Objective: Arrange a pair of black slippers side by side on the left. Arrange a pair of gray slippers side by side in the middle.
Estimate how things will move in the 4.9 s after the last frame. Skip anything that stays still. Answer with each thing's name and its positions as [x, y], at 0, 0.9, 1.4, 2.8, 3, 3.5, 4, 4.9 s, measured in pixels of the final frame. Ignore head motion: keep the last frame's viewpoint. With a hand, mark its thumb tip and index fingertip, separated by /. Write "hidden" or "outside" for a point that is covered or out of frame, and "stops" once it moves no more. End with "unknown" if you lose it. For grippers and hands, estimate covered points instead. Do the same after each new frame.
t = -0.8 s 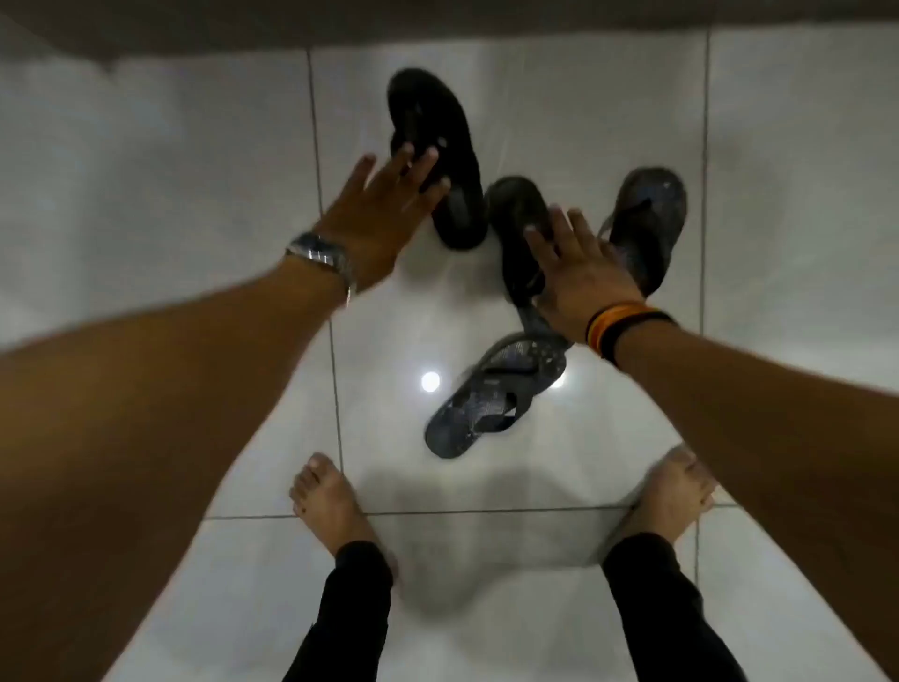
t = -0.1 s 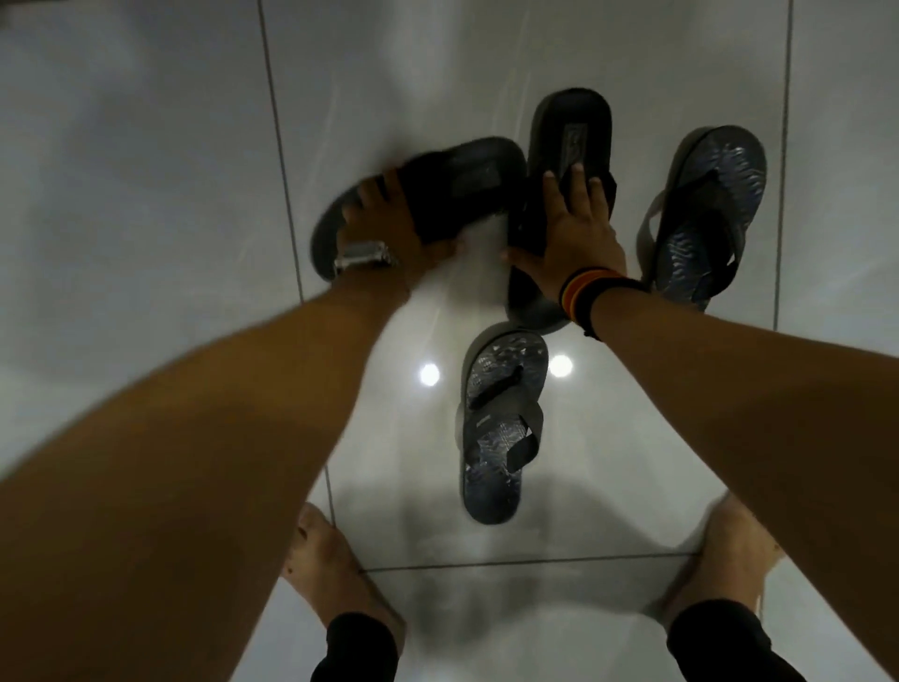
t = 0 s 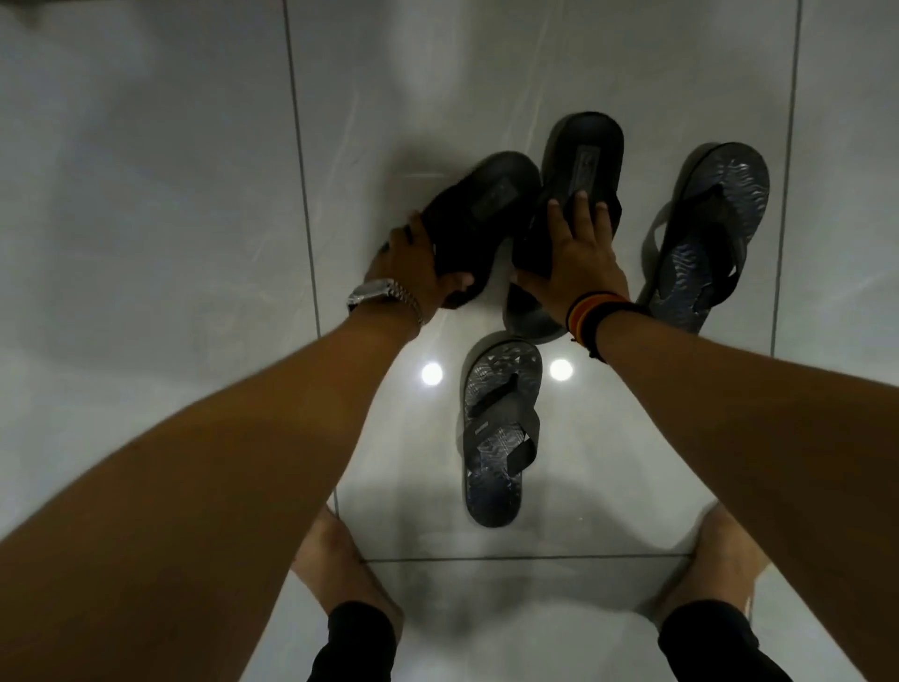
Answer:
black slipper with heel label: [457, 228] [349, 281] [336, 304] stops
black slipper with heel label: [566, 225] [442, 262] [434, 290] stops
gray patterned flip-flop: [500, 430] [500, 430] [500, 430] [575, 344] [576, 362] [653, 405] [701, 365] outside
gray patterned flip-flop: [707, 242] [707, 242] [707, 242] [678, 330] [661, 322] [672, 276] [649, 281] [834, 273]
left hand: [471, 279]/[415, 209] [356, 368]/[339, 260] [414, 435]/[408, 334] [618, 350]/[722, 310] [626, 361]/[670, 290] [639, 362]/[618, 306] [618, 349]/[664, 245] [818, 337]/[835, 233]
right hand: [517, 272]/[557, 200] [432, 323]/[419, 266] [520, 361]/[533, 290] [573, 431]/[679, 395] [612, 426]/[696, 369] [691, 367]/[746, 312] [671, 423]/[704, 363] [869, 324]/[891, 261]

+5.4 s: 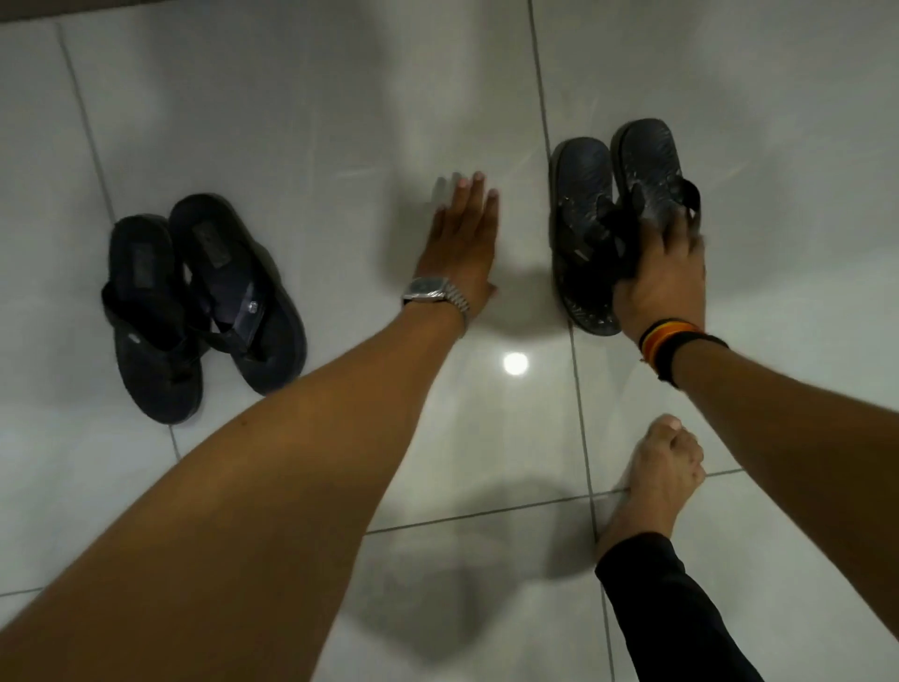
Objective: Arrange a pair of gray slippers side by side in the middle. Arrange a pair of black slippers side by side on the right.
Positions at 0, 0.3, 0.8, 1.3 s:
black slipper with heel label: [153, 318] [153, 318] [115, 314] [13, 319]
black slipper with heel label: [239, 293] [239, 293] [181, 298] [77, 301]
gray patterned flip-flop: [656, 219] [616, 228] hidden hidden
left hand: [492, 288]/[485, 189] [220, 336]/[207, 257] [107, 391]/[80, 293] [20, 396]/outside
right hand: [627, 286]/[639, 222] [376, 340]/[353, 270] [213, 371]/[183, 300] [115, 371]/[83, 302]

